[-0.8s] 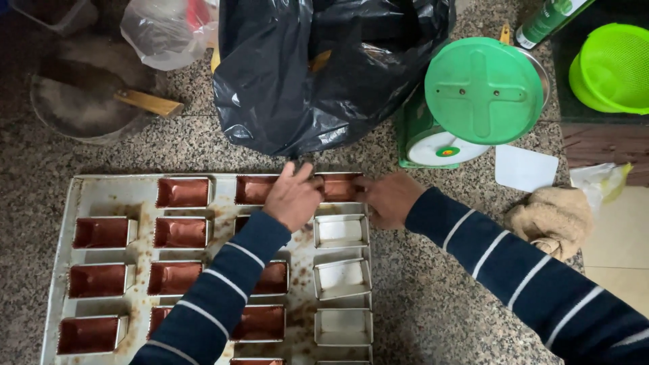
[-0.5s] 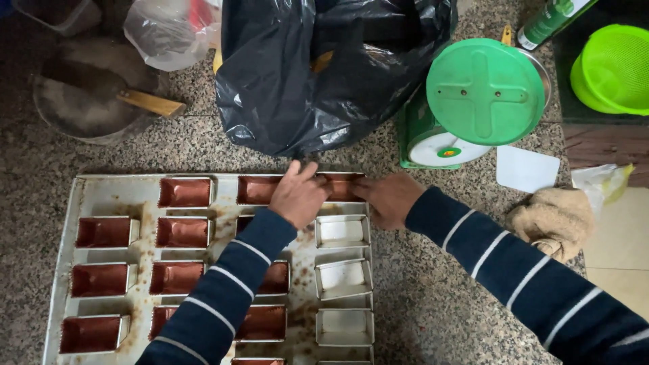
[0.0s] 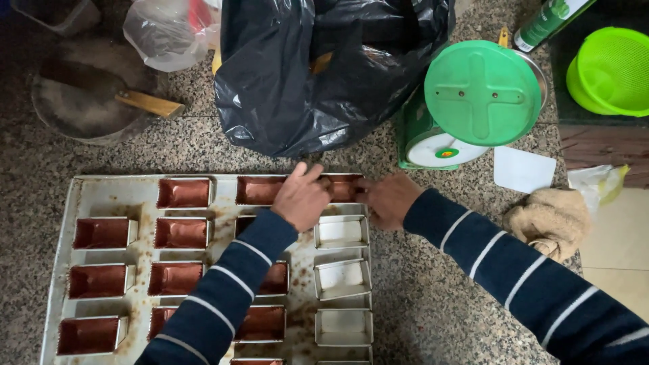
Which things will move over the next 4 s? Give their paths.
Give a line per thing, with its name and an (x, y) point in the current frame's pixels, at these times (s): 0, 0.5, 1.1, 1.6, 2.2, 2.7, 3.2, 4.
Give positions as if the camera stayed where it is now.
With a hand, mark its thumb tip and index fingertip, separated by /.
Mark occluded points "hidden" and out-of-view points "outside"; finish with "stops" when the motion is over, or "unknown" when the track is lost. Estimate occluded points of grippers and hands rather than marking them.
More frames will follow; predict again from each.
left hand: (325, 201)/(315, 202) (321, 203)/(313, 202) (321, 207)/(314, 204) (318, 196)/(306, 198) (312, 205)/(311, 191) (250, 259)/(247, 246) outside outside
right hand: (369, 213)/(355, 196) (369, 214)/(353, 195) (369, 214)/(354, 192) (366, 183)/(353, 166) (371, 204)/(369, 167) (397, 223)/(398, 184) (259, 279)/(254, 243) (235, 316)/(237, 286)

